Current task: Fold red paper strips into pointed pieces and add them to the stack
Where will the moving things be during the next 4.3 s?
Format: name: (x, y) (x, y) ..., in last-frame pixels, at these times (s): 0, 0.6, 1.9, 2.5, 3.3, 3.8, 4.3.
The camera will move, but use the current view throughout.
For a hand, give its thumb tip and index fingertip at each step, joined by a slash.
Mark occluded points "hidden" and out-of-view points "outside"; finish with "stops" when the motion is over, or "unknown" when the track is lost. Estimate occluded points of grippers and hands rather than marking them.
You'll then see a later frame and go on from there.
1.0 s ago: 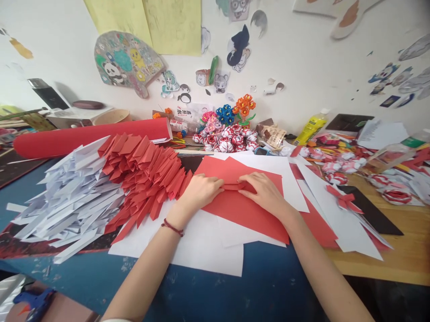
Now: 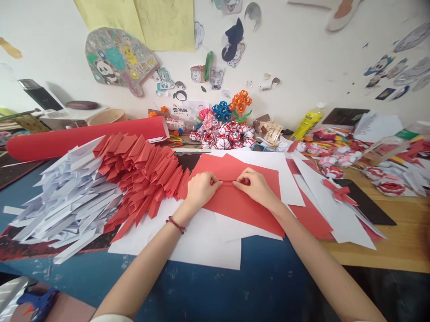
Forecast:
folded red paper strip: (227, 182) (227, 182) (225, 182) (228, 181) (232, 183) (230, 182) (222, 173)
left hand: (221, 182)/(217, 185) (219, 182)/(216, 185) (214, 177)/(219, 180) (221, 180)/(221, 182) (228, 184)/(224, 187) (224, 182)/(221, 184) (218, 178)/(226, 172)
right hand: (234, 182)/(238, 185) (234, 181)/(239, 185) (238, 183)/(240, 180) (236, 181)/(237, 183) (235, 181)/(236, 188) (243, 180)/(238, 185) (246, 174)/(241, 179)

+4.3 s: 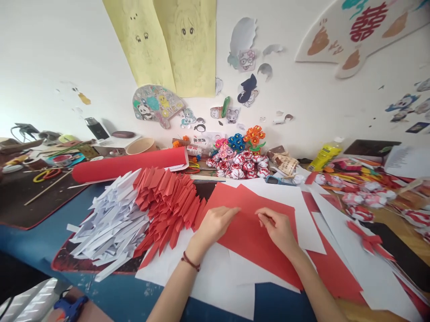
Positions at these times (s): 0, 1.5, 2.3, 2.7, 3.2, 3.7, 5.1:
folded red paper strip: (236, 211) (138, 178) (138, 179) (138, 177) (139, 176) hidden hidden
left hand: (233, 216)/(240, 210) (134, 184)/(132, 185) (132, 185)/(131, 186) (131, 182)/(129, 184) (132, 180)/(130, 182) (141, 185)/(147, 181) (251, 258)/(247, 237)
right hand: (260, 214)/(255, 217) (251, 218)/(245, 227) (251, 218)/(245, 228) (250, 219)/(245, 228) (249, 220)/(244, 230) (249, 221)/(244, 231) (328, 213)/(315, 212)

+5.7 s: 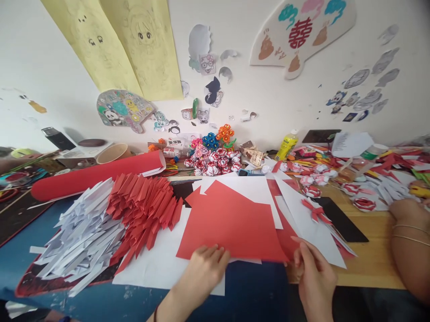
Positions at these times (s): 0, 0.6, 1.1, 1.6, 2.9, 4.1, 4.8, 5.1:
red paper sheet: (232, 224) (241, 215) (244, 218) (242, 200) (236, 203) stops
left hand: (220, 255)/(224, 255) (232, 257)/(240, 244) (202, 211)/(198, 201) (208, 192)/(206, 188) (221, 206)/(232, 200) (226, 210)/(236, 203) stops
right hand: (300, 242)/(295, 239) (262, 257)/(257, 227) (265, 235)/(265, 225) (262, 219)/(267, 208) (245, 215)/(246, 213) stops

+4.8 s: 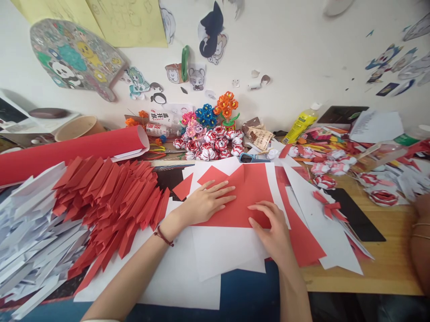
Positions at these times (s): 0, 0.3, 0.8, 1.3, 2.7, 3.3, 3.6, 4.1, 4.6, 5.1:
left hand: (225, 207)/(237, 198) (225, 208)/(237, 200) (214, 210)/(229, 200) (259, 258)/(250, 224) (191, 242)/(185, 218) (198, 262)/(199, 242) (224, 258)/(232, 238) (239, 245)/(247, 224) stops
right hand: (253, 216)/(251, 209) (251, 217)/(250, 209) (250, 217)/(250, 211) (250, 218)/(251, 217) (249, 220)/(253, 219) (248, 219)/(252, 218) stops

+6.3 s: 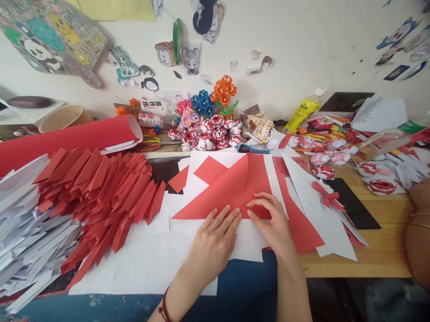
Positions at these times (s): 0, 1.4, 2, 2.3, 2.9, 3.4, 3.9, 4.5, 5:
left hand: (234, 236)/(244, 216) (190, 236)/(193, 214) (178, 239)/(175, 216) (184, 248)/(187, 224) (232, 238)/(229, 216) (199, 236)/(201, 215) (182, 236)/(183, 216) (179, 240)/(175, 218) (228, 246)/(237, 225)
right hand: (251, 209)/(250, 206) (246, 211)/(248, 208) (245, 210)/(248, 208) (246, 211)/(248, 208) (249, 210)/(252, 199) (248, 210)/(251, 202) (247, 211)/(250, 201) (247, 210)/(250, 202) (248, 211)/(257, 192)

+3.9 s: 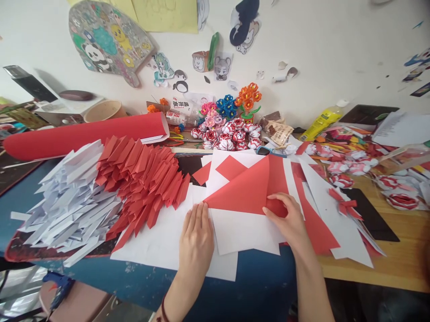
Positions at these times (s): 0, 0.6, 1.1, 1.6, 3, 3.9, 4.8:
left hand: (209, 221)/(210, 203) (207, 224)/(205, 204) (251, 234)/(260, 217) (264, 212)/(269, 198) (268, 167)/(266, 160) (260, 168)/(263, 159) (230, 196)/(236, 183)
right hand: (267, 206)/(270, 198) (268, 206)/(270, 199) (267, 207)/(278, 191) (270, 206)/(277, 191) (272, 207)/(275, 193) (270, 206)/(270, 192) (268, 208)/(263, 194)

